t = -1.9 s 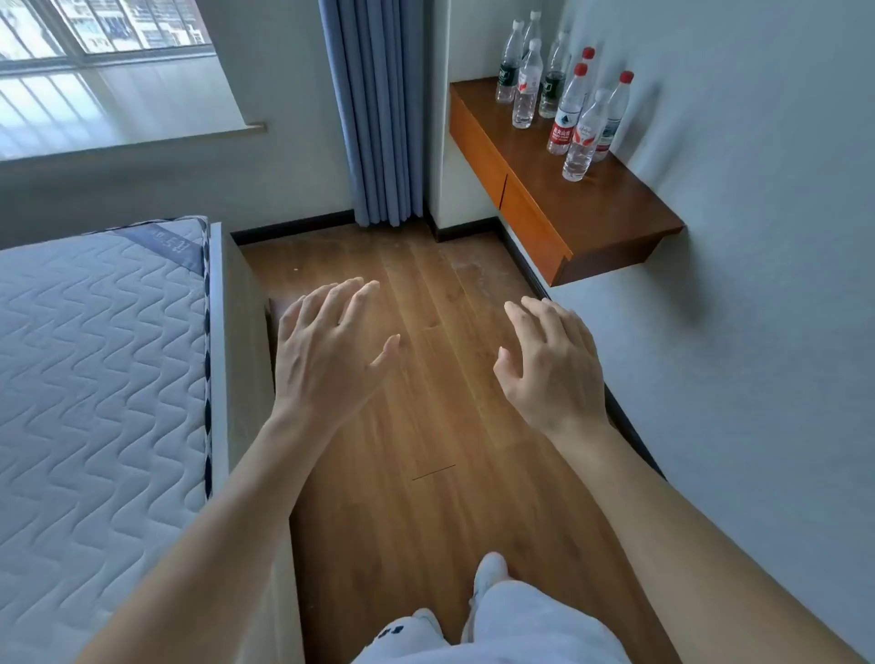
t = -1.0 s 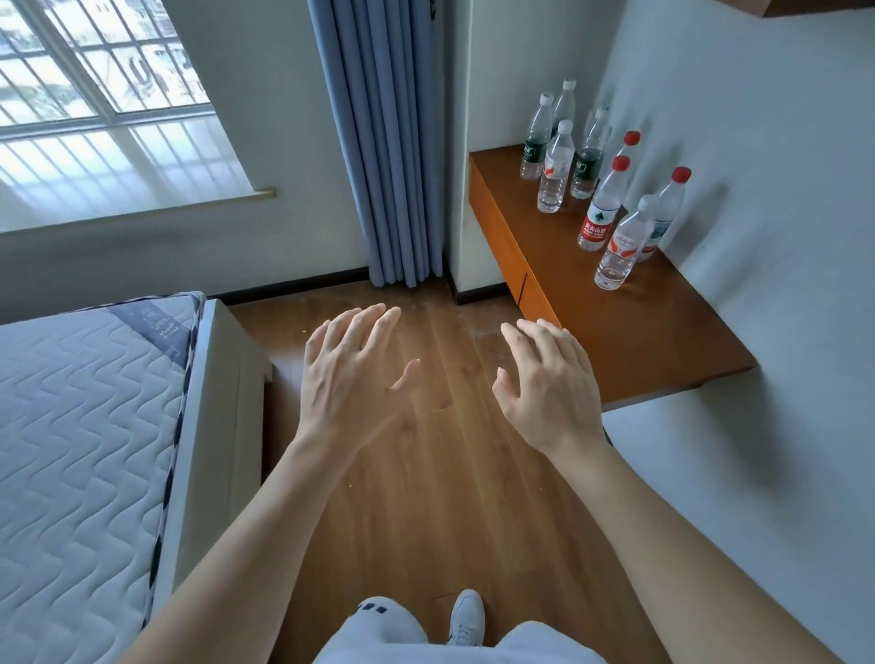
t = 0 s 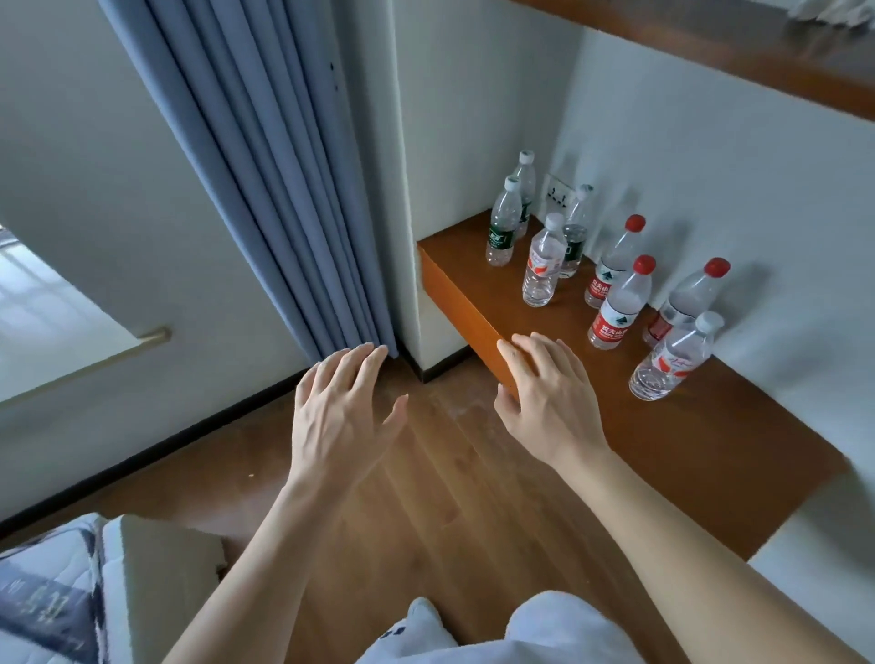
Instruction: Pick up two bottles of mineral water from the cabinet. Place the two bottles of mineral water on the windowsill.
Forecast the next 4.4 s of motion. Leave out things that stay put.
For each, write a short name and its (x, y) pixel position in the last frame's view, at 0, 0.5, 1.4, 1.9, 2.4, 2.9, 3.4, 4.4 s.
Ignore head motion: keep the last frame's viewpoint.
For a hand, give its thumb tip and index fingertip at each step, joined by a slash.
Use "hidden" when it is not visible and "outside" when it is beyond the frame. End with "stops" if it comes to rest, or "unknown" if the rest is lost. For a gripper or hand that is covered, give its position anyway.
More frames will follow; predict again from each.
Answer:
red-capped water bottle with red label: (619, 307) (619, 307) (619, 307) (628, 308) (657, 270) (646, 230) (522, 211) (114, 348)
white-capped water bottle with red-and-white label: (673, 359) (673, 359) (673, 359) (680, 363) (745, 318) (752, 277) (621, 224) (214, 281)
left hand: (400, 397)/(377, 352) (556, 342)/(549, 302) (624, 319)/(608, 279) (641, 322)/(633, 284) (682, 281)/(666, 243) (680, 240)/(659, 204) (562, 212)/(526, 183) (159, 327)/(92, 325)
right hand: (505, 388)/(510, 348) (643, 388)/(668, 354) (644, 366)/(693, 358) (641, 358)/(681, 357) (708, 299)/(763, 299) (712, 259)/(769, 256) (583, 231)/(622, 200) (188, 311)/(202, 272)

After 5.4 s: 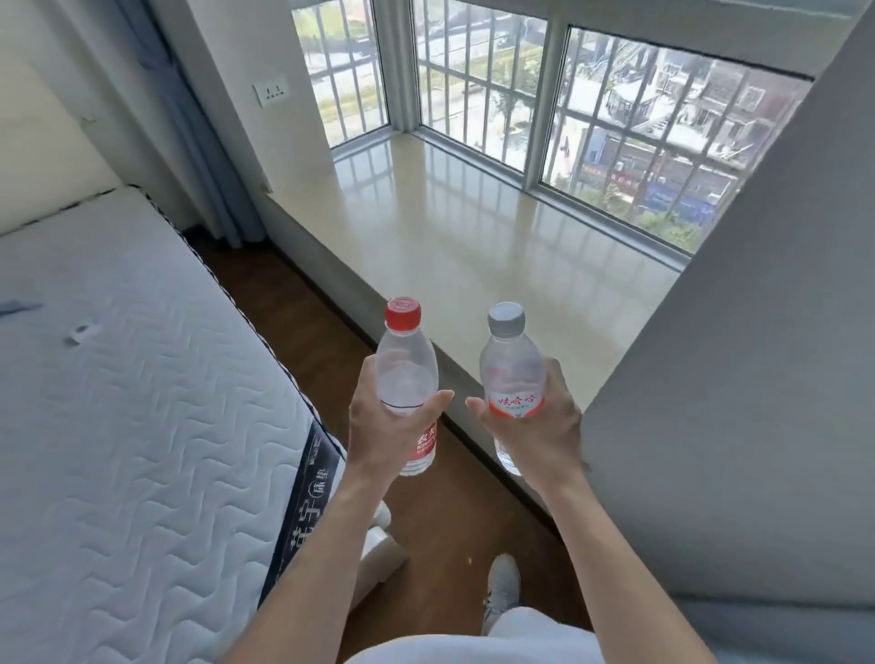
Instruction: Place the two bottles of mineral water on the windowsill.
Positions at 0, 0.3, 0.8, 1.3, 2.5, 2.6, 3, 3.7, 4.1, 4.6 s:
red-capped water bottle with red label: (407, 386) (412, 276) (345, 223) (223, 152) (171, 53) (180, 47) (234, 28) (294, 55) (325, 106) (335, 121)
white-capped water bottle with red-and-white label: (513, 387) (486, 267) (414, 206) (279, 120) (206, 37) (215, 34) (265, 21) (308, 56) (339, 115) (350, 128)
left hand: (453, 395)/(408, 359) (446, 291)/(403, 268) (376, 246)/(334, 228) (264, 183)/(223, 163) (208, 92)/(182, 78) (215, 84)/(193, 75) (262, 64)/(262, 69) (316, 99)/(321, 100) (341, 148)/(344, 141) (351, 159)/(355, 155)
right hand: (466, 404)/(516, 368) (451, 307)/(483, 270) (392, 252)/(415, 227) (275, 166)/(297, 149) (212, 84)/(228, 70) (222, 81)/(238, 69) (277, 70)/(295, 62) (319, 104)/(338, 102) (344, 154)/(360, 157) (357, 161)/(376, 165)

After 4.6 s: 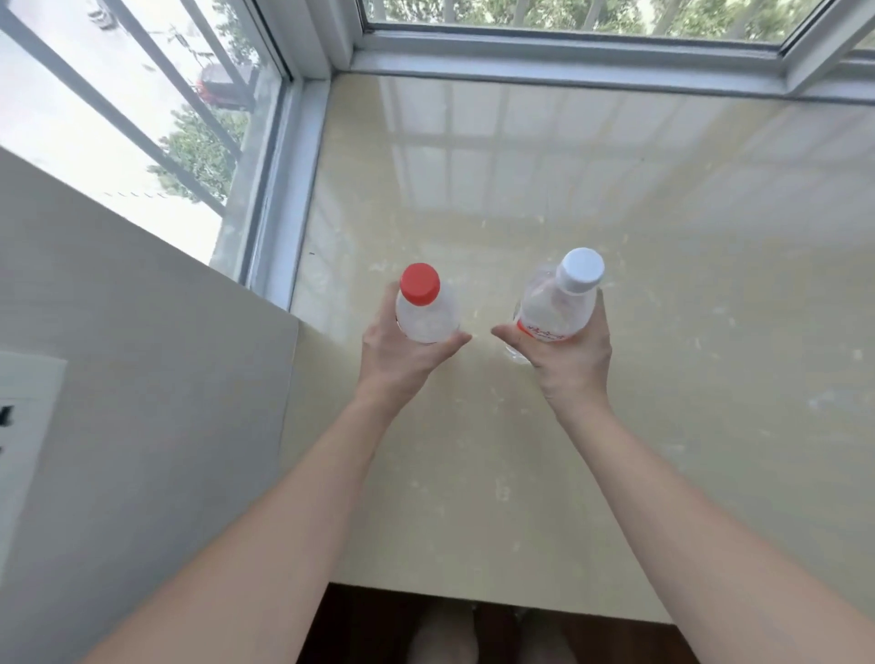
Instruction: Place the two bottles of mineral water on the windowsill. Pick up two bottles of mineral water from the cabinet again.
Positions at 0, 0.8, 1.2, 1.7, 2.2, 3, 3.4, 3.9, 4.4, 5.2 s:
white-capped water bottle with red-and-white label: (552, 308) (533, 314) (555, 317) (555, 317) (555, 317) (555, 317) (555, 317) hidden hidden hidden
left hand: (472, 337)/(428, 294) (457, 350)/(426, 312) (438, 368)/(404, 316) (378, 296)/(321, 188) unknown
right hand: (493, 329)/(550, 297) (490, 349)/(531, 324) (511, 379)/(536, 337) (717, 283)/(727, 222) unknown

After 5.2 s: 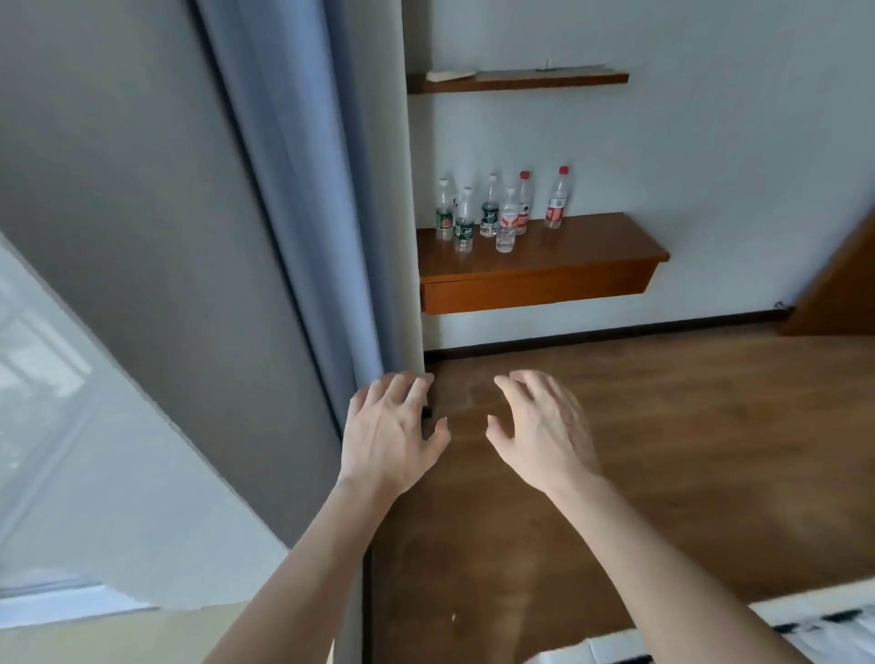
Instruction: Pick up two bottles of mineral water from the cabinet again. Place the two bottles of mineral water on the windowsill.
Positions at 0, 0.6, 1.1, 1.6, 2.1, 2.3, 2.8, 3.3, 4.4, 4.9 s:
water bottle with green label and white-green cap: (463, 220) (463, 220) (463, 220) (463, 220) (463, 220) (463, 220) (463, 220) (471, 204) (449, 181) (519, 258)
white-capped water bottle with red-and-white label: (507, 222) (507, 222) (507, 222) (507, 222) (507, 222) (507, 222) (506, 221) (504, 203) (461, 177) (480, 230)
left hand: (440, 420)/(423, 385) (480, 306)/(470, 283) (526, 230)/(516, 213) (509, 218)/(497, 207) (477, 230)/(466, 227) (471, 232)/(456, 222) (477, 226)/(458, 214) (485, 203)/(460, 197) (459, 172)/(443, 177) (508, 246)/(512, 251)
right hand: (495, 419)/(504, 385) (515, 320)/(527, 301) (549, 244)/(558, 228) (533, 220)/(538, 208) (523, 225)/(527, 217) (515, 221)/(523, 210) (497, 228)/(502, 213) (494, 199)/(500, 204) (461, 187)/(454, 170) (496, 243)/(471, 224)

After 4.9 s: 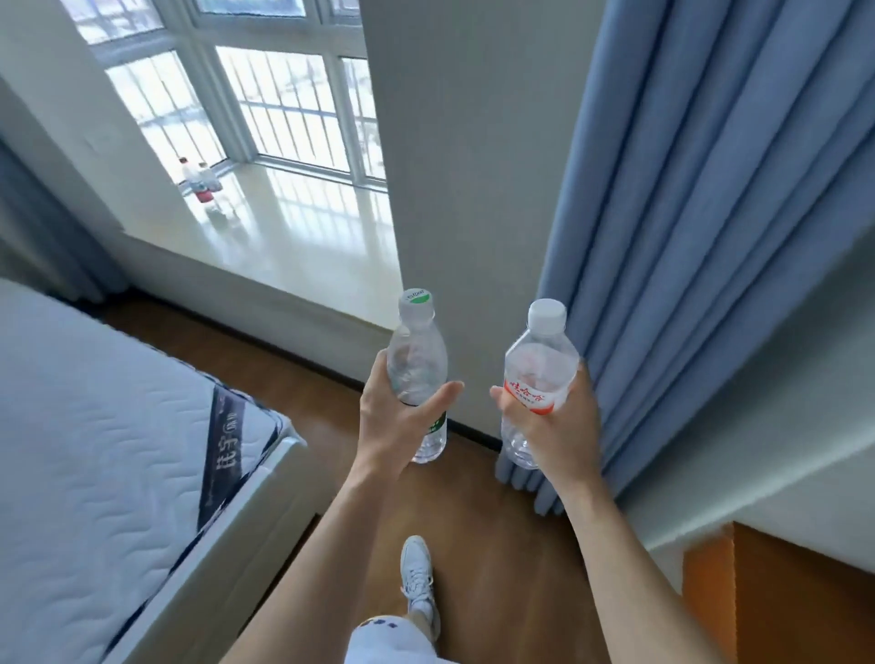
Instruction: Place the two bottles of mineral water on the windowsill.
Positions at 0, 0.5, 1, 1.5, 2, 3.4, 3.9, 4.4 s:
water bottle with green label and white-green cap: (417, 375) (248, 336) (190, 256) (170, 204) (142, 175) (17, 135) (73, 124) (122, 141)
white-capped water bottle with red-and-white label: (536, 383) (349, 318) (276, 249) (241, 201) (201, 172) (83, 140) (134, 138) (175, 159)
left hand: (461, 388)/(425, 362) (288, 332)/(249, 324) (225, 258)/(189, 250) (199, 202)/(167, 205) (170, 183)/(137, 177) (48, 146)/(22, 137) (97, 138)/(79, 129) (133, 152)/(132, 147)
right hand: (494, 393)/(540, 359) (316, 335)/(349, 298) (248, 260)/(274, 238) (219, 211)/(238, 194) (184, 180)/(197, 165) (65, 145)/(75, 132) (116, 139)/(131, 132) (160, 161)/(171, 153)

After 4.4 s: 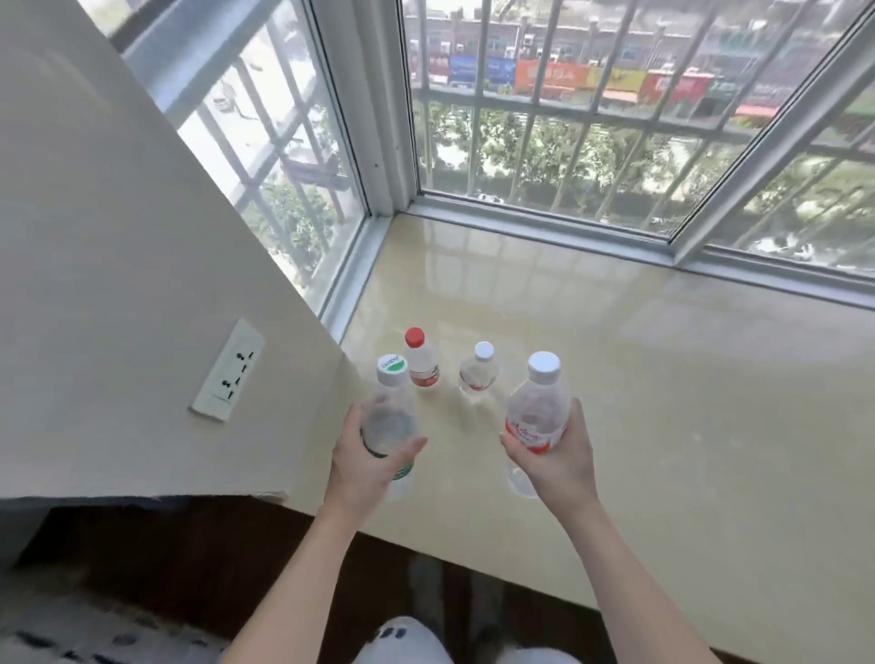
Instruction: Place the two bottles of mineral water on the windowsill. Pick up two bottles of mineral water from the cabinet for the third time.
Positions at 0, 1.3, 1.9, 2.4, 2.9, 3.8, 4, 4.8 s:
water bottle with green label and white-green cap: (390, 424) (403, 398) (398, 409) (398, 418) (398, 418) hidden hidden hidden
white-capped water bottle with red-and-white label: (536, 423) (475, 423) (469, 431) (464, 437) (464, 437) (464, 437) (464, 437) hidden
left hand: (427, 443)/(394, 406) (423, 422)/(406, 390) (419, 431)/(401, 400) (367, 448)/(360, 391) (396, 397)/(382, 329) (826, 525)/(857, 431) outside unknown
right hand: (503, 443)/(537, 419) (443, 435)/(473, 411) (438, 447)/(468, 421) (482, 480)/(497, 422) (523, 396)/(522, 341) outside outside unknown

